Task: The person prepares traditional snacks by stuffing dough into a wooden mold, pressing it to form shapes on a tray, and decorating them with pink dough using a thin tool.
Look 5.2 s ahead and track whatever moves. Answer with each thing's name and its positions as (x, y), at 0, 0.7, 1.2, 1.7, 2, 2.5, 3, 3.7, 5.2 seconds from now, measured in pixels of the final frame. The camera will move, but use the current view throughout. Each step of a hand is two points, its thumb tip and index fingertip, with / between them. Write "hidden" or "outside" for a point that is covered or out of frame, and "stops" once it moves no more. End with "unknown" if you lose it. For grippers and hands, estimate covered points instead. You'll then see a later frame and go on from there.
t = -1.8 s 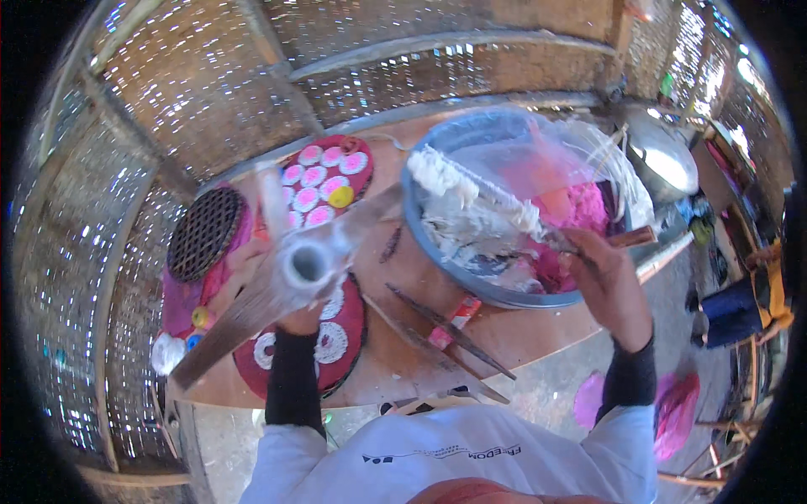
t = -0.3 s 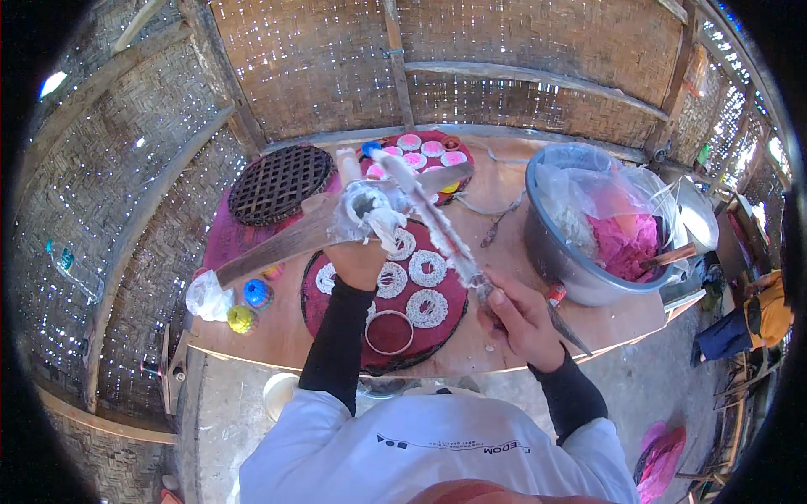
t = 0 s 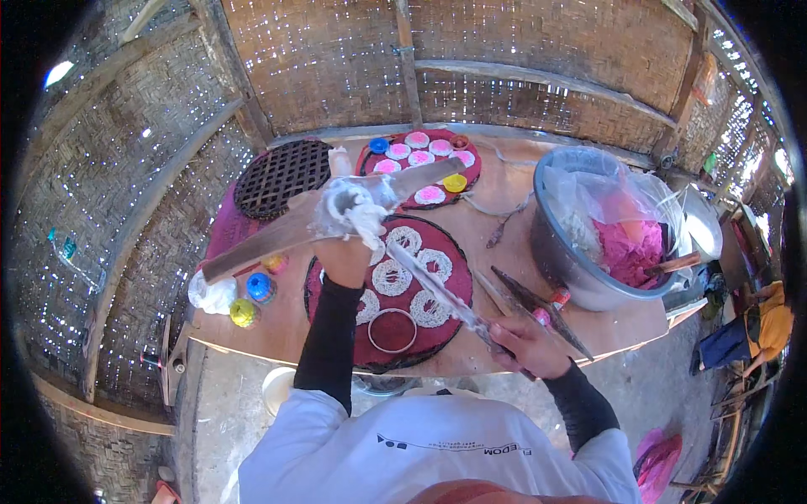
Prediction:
dark wooden press barrel with white residue: (345, 210) (337, 209) (359, 202) (367, 206) (378, 214) (353, 199) (305, 208) (378, 293) (368, 317)
pale wooden plunger with white rod: (339, 170) (307, 183) (309, 193) (315, 193) (327, 193) (292, 224) (432, 260) (495, 265) (388, 299)
long dough knife: (444, 297) (424, 307) (414, 295) (447, 271) (464, 272) (526, 271) (618, 276) hidden hidden
left hand: (356, 215)/(348, 193) (362, 208)/(343, 196) (364, 207)/(350, 197) (381, 208)/(347, 199) (382, 209)/(354, 201) (373, 203)/(361, 193) (341, 231)/(338, 204) (403, 298)/(388, 273) (278, 257)/(297, 270)
right hand: (494, 325)/(473, 317) (480, 341)/(452, 340) (479, 332)/(471, 304) (488, 308)/(481, 288) (506, 306)/(499, 283) (601, 301)/(597, 276) (537, 251)/(530, 238) (482, 274)/(485, 226) (426, 296)/(432, 330)

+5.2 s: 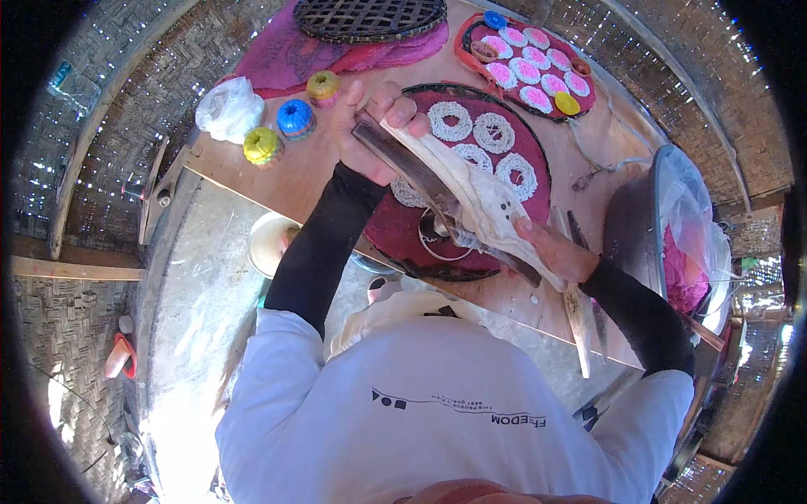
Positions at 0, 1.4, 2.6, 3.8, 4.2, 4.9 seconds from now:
dark wooden press barrel with white residue: (441, 208) (471, 187) (301, 157) (510, 245) (591, 268) (437, 42)
pale wooden plunger with white rod: (477, 198) (516, 177) (289, 123) (706, 311) (720, 275) (539, 12)
thin white ring mold: (445, 234) (450, 235) (385, 232) hidden hidden (389, 222)
left hand: (351, 84)/(374, 111) (446, 169)/(464, 121) (333, 161)/(318, 135) (530, 216)/(541, 198) (602, 286)/(623, 250) (497, 30)/(476, 1)
right hand: (517, 215)/(494, 250) (545, 204)/(530, 239) (397, 264)/(381, 189) (702, 254)/(743, 227) (748, 320)/(746, 312) (641, 295)/(650, 293)

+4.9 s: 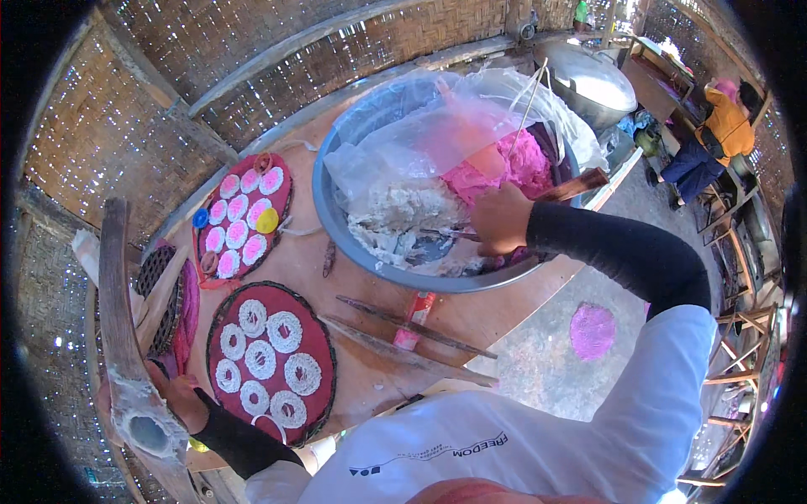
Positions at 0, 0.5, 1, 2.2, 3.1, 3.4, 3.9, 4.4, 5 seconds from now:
dark wooden press barrel with white residue: (144, 422) (157, 405) (170, 413) (245, 287) (213, 307) (240, 279) (124, 382) (159, 381) (254, 447)
pale wooden plunger with white rod: (139, 315) (171, 305) (186, 301) (196, 262) (169, 295) (189, 276) (219, 381) (269, 400) (237, 462)
long dough knife: (454, 233) (467, 224) (482, 252) (408, 216) (263, 321) (275, 367) (439, 251) (437, 329) (437, 329)
left hand: (141, 383)/(130, 370) (163, 364)/(154, 358) (178, 367)/(171, 363) (231, 258)/(208, 255) (177, 288)/(185, 263) (187, 278)/(193, 259) (147, 385)/(130, 349) (187, 386)/(176, 364) (278, 455)/(256, 438)
right hand: (477, 249)/(489, 227) (528, 227)/(535, 225) (505, 244)/(518, 247) (498, 227)/(484, 207) (387, 348)/(377, 322) (366, 367)/(357, 345) (434, 216)/(447, 204) (270, 366)/(236, 392) (259, 489)/(197, 415)

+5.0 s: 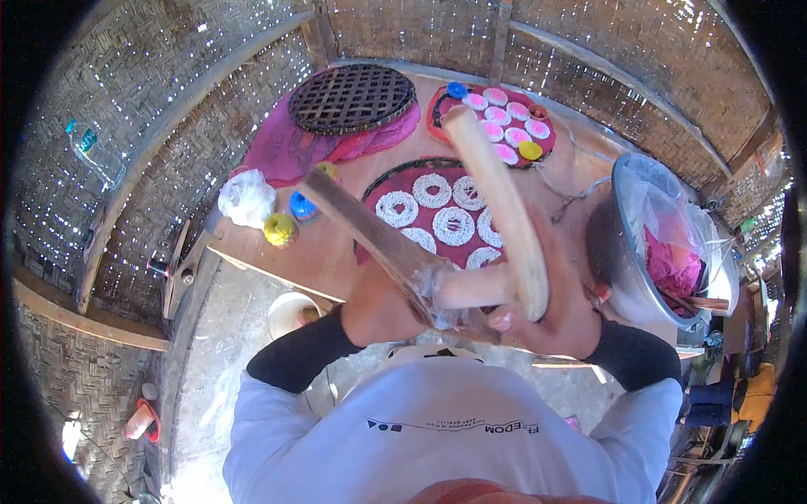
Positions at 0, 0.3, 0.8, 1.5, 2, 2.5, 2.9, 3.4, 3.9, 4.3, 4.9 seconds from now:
dark wooden press barrel with white residue: (426, 285) (436, 301) (403, 264) (393, 276) (380, 268) (385, 258) (357, 235) (289, 243) (279, 231) (279, 226) (267, 240)
pale wooden plunger with white rod: (520, 280) (480, 286) (421, 237) (411, 254) (391, 245) (403, 242) (365, 194) (276, 204) (266, 195) (260, 192) (248, 209)
thin white ring mold: (395, 287) (395, 287) (395, 287) (395, 287) (395, 287) (395, 287) (395, 287) (397, 288) (539, 201) (546, 221) (546, 221)
left hand: (449, 312)/(447, 278) (457, 324)/(451, 289) (274, 158)/(336, 128) (301, 200)/(325, 201) (285, 187)/(304, 182) (283, 189)/(335, 157) (387, 252)/(371, 202) (324, 243)/(291, 217) (309, 236)/(285, 207) (310, 231)/(290, 210) (299, 244)/(279, 224)
right hand: (493, 326)/(522, 208) (482, 328)/(482, 249) (482, 249)/(456, 278) (454, 255)/(451, 297) (428, 260)/(443, 281) (447, 261)/(462, 284) (442, 227)/(422, 243) (410, 316)/(380, 257) (521, 205)/(547, 174) (432, 276)/(425, 246) (390, 319)/(378, 305)

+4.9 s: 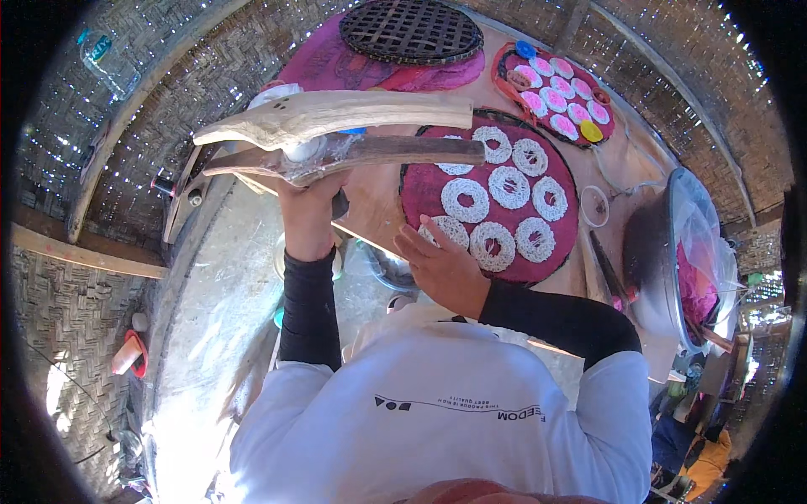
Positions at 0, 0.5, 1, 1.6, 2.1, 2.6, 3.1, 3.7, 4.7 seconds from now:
dark wooden press barrel with white residue: (310, 161) (320, 153) (322, 152) (321, 152) (440, 229) (640, 150) (645, 166) (647, 177) (647, 177)
pale wooden plunger with white rod: (293, 121) (304, 115) (308, 114) (307, 113) (475, 219) (642, 128) (640, 154) (640, 164) (640, 164)
dark wooden press with red barrel: (618, 286) (618, 286) (618, 286) (618, 286) (618, 286) (618, 286) (618, 286) (624, 278) (545, 190)
wooden plunger with pink rod: (596, 283) (596, 283) (596, 283) (596, 283) (596, 283) (596, 283) (596, 283) (605, 293) (557, 196)
left hand: (344, 172)/(323, 145) (351, 171)/(340, 146) (352, 162)/(344, 152) (351, 163)/(343, 147) (444, 225)/(439, 176) (399, 162)/(401, 174) (319, 179)/(312, 171) (328, 161)/(326, 165) (394, 38)/(488, 40)
right hand: (424, 272)/(413, 255) (448, 251)/(445, 246) (423, 269)/(419, 257) (432, 242)/(436, 243) (503, 302)/(480, 251) (620, 147)/(641, 159) (625, 136)/(638, 135) (604, 258)/(610, 247) (575, 257)/(528, 255)

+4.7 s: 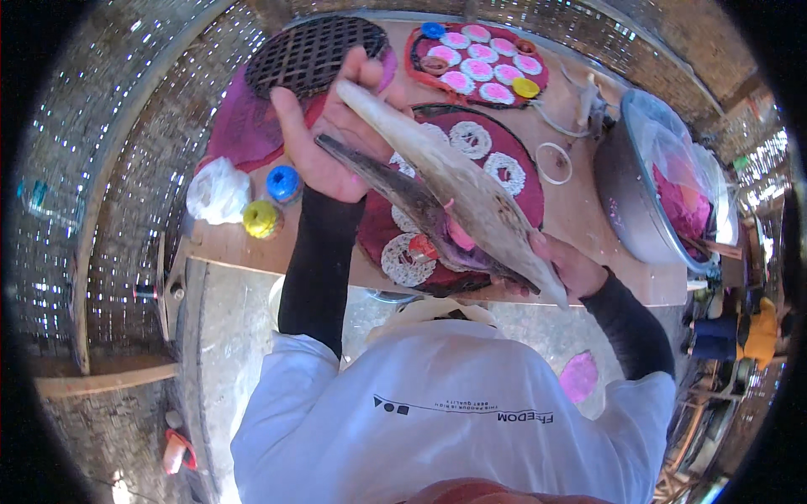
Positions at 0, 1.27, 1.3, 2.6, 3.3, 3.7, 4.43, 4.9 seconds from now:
dark wooden press with red barrel: (441, 233) (382, 199) (386, 196) (463, 223) (475, 204) (494, 215) (592, 234) (596, 102)
wooden plunger with pink rod: (479, 208) (409, 164) (413, 161) (487, 207) (507, 189) (589, 235) (716, 190) (635, 115)
left hand: (272, 95)/(364, 54) (266, 117)/(284, 139) (276, 114)/(294, 136) (363, 131)/(373, 152) (356, 152)/(423, 120) (500, 203)/(505, 186) (522, 240)/(540, 193) (561, 143)/(542, 79)
right hand: (539, 236)/(493, 247) (470, 166)/(469, 203) (470, 158)/(468, 200) (523, 212)/(529, 256) (533, 200)/(519, 228) (560, 87)/(560, 67) (753, 199)/(747, 203) (637, 186)/(633, 172)

